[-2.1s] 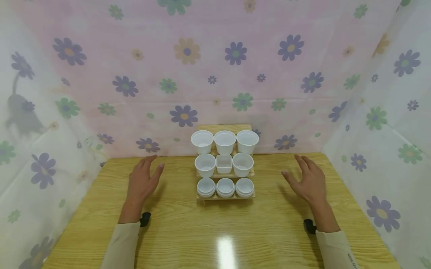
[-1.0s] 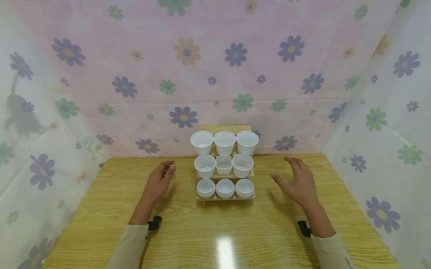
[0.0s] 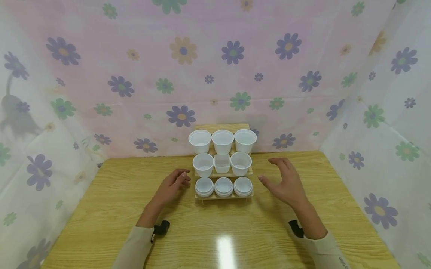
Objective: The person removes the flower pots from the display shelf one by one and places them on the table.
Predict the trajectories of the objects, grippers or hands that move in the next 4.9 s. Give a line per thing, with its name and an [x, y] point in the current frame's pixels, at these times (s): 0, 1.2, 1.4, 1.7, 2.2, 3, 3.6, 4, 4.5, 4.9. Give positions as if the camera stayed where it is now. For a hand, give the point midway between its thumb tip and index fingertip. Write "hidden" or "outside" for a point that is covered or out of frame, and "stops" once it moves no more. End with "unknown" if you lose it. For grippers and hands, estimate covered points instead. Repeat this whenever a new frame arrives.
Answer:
left hand: [183, 171] [191, 180] [192, 181] stops
right hand: [260, 169] [242, 185] [240, 187] [239, 188] [238, 189] [239, 188] [240, 187] [239, 188] [236, 190] [235, 192]

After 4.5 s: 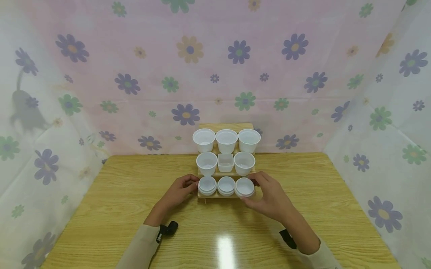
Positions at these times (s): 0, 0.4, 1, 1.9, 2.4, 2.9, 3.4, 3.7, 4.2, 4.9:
small round white pot: [244, 188] [242, 189] [238, 193] [230, 197] [226, 199] [222, 202] [218, 207] [215, 209] [211, 212] [208, 213]
right hand: [239, 190] [238, 191] [233, 195] [226, 200] [222, 201] [218, 205] [214, 208] [210, 212] [206, 214] [204, 216]

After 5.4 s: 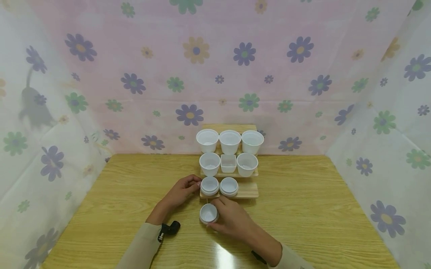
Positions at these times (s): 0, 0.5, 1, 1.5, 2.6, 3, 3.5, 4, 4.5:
right hand: [204, 216] [204, 215] [204, 214] [205, 214] [220, 190] stops

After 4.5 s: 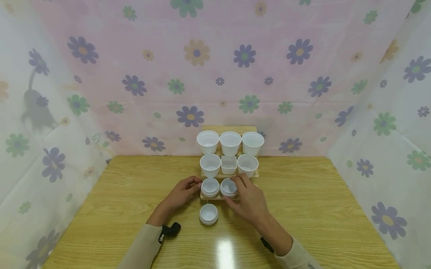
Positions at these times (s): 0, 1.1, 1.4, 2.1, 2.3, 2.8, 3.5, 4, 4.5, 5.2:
small round white pot: [229, 188] [230, 188] [229, 189] [229, 193] [230, 195] [231, 200] [230, 205] [230, 208] [229, 212] [228, 213]
right hand: [223, 190] [223, 190] [223, 191] [223, 193] [223, 193] [224, 199] [223, 206] [223, 209] [223, 213] [223, 215]

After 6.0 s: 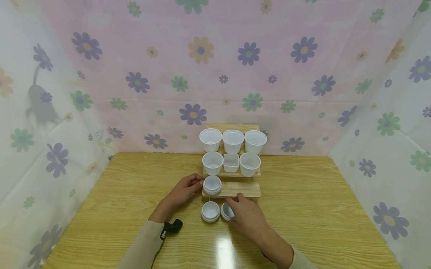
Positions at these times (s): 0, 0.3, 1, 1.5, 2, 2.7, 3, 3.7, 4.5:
right hand: [225, 213] [224, 212] [221, 203] [219, 197] [217, 191] [213, 189] [211, 187] stops

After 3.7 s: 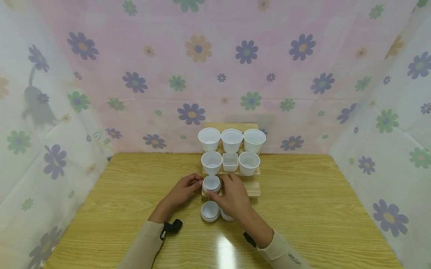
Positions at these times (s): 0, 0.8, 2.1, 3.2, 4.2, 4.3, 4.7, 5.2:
small round white pot: [211, 184] [212, 185] [217, 188] [226, 189] [231, 190] [231, 190] [231, 190] [235, 192]
right hand: [208, 185] [208, 187] [212, 189] [222, 192] [226, 193] [226, 193] [227, 193] [230, 194]

